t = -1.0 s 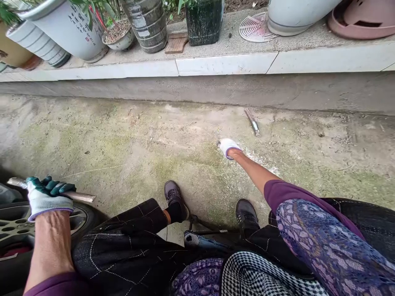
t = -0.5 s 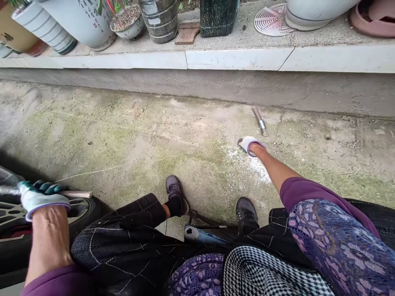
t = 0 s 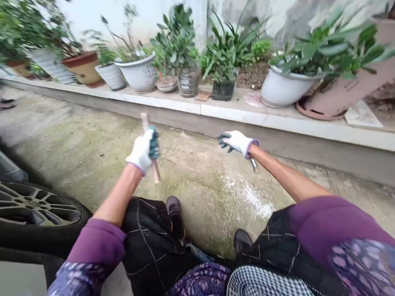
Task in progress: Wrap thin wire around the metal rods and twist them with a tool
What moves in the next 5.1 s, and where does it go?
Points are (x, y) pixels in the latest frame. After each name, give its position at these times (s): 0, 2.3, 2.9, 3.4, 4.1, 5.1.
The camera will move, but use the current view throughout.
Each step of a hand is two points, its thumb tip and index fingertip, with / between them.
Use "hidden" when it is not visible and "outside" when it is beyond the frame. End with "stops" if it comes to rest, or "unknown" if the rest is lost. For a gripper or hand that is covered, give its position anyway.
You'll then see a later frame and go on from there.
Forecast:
wire-wrapped metal rod: (151, 149) (192, 161) (198, 156) (209, 161) (207, 165) (206, 153)
left hand: (165, 129)/(164, 139) (204, 160)/(205, 159) (208, 155)/(207, 155) (219, 163)/(217, 165) (217, 167)/(216, 168) (213, 153)/(213, 155)
right hand: (221, 143)/(218, 141) (229, 180)/(221, 182) (227, 177)/(223, 180) (237, 157)/(230, 158) (239, 154)/(233, 156) (229, 161)/(225, 163)

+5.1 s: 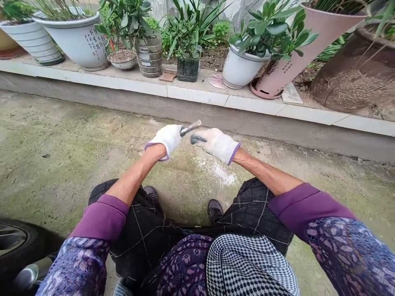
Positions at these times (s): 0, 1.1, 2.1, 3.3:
left hand: (181, 136)/(181, 138) (192, 139)/(192, 138) (177, 135)/(176, 135) unknown
right hand: (196, 141)/(193, 144) (204, 129)/(199, 132) (189, 137)/(188, 142) (198, 128)/(195, 132)

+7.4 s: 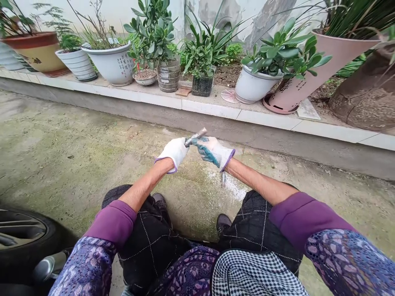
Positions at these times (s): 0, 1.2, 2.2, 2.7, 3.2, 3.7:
wire-wrapped metal rod: (183, 146) (177, 147) (180, 156) (180, 151) (183, 143) (184, 147)
metal rod with wire coil: (223, 176) (223, 180) (214, 179) (215, 182) (218, 178) (213, 181)
left hand: (190, 147)/(189, 148) (176, 148)/(177, 149) (178, 158)/(181, 158) (176, 152)/(178, 152) (185, 148)/(187, 147) (186, 150)/(187, 151)
right hand: (189, 141)/(198, 143) (193, 159)/(193, 163) (202, 144)/(199, 146) (199, 151)/(198, 153) (197, 157)/(195, 161) (200, 152)/(197, 156)

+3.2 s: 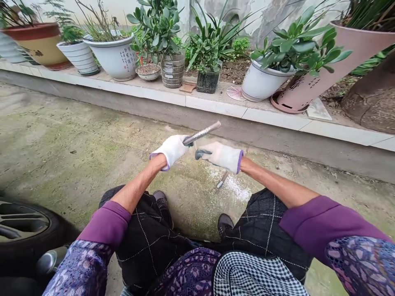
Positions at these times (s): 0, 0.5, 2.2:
metal rod with wire coil: (222, 179) (216, 182) (217, 189)

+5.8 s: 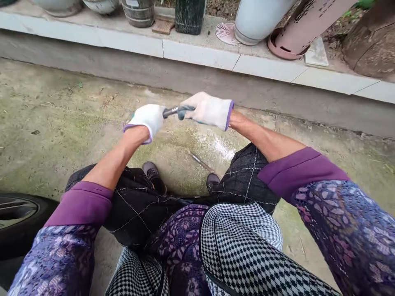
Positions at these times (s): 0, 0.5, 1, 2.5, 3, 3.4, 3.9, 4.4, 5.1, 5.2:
wire-wrapped metal rod: (164, 113) (161, 112) (164, 107) (159, 103) (168, 108) (166, 119) (160, 107) (169, 105) (173, 115) (168, 105)
metal rod with wire coil: (201, 162) (197, 164) (197, 160) (190, 166) (185, 167) (184, 171) (185, 169) (188, 167) (183, 168) (182, 168)
left hand: (164, 117)/(165, 119) (165, 119)/(167, 117) (170, 115)/(174, 113) (163, 107)/(168, 105) (172, 115)/(177, 113) (167, 124)/(168, 123) (166, 115)/(169, 115) (176, 119)/(180, 115) (176, 120)/(180, 119) (173, 115)/(179, 113)
right hand: (185, 114)/(183, 119) (181, 122)/(179, 128) (189, 112)/(186, 118) (180, 116)/(177, 122) (193, 100)/(190, 106) (190, 109)/(188, 114) (182, 117)/(179, 122) (188, 110)/(186, 115) (193, 108)/(190, 113) (188, 113)/(185, 118)

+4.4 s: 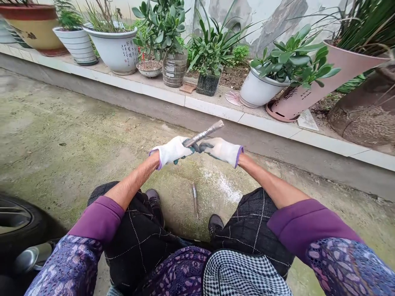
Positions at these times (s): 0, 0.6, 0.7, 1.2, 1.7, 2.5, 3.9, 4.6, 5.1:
wire-wrapped metal rod: (188, 143) (190, 150) (187, 143) (187, 155) (187, 137) (183, 128) (189, 133) (184, 139) (187, 154)
metal rod with wire coil: (196, 201) (191, 201) (191, 200) (185, 199) (182, 198) (195, 197) (188, 189) stops
left hand: (192, 154)/(196, 152) (192, 155)/(194, 155) (191, 151)/(194, 149) (181, 154)/(184, 155) (196, 144)/(198, 137) (191, 122)/(195, 123) (201, 145)/(200, 137) (186, 144)/(186, 141) (188, 156)/(187, 155)
right hand: (203, 149)/(200, 153) (207, 148)/(204, 151) (202, 151)/(199, 155) (208, 145)/(204, 149) (201, 146)/(200, 148) (218, 144)/(212, 145) (205, 152)/(201, 157) unknown

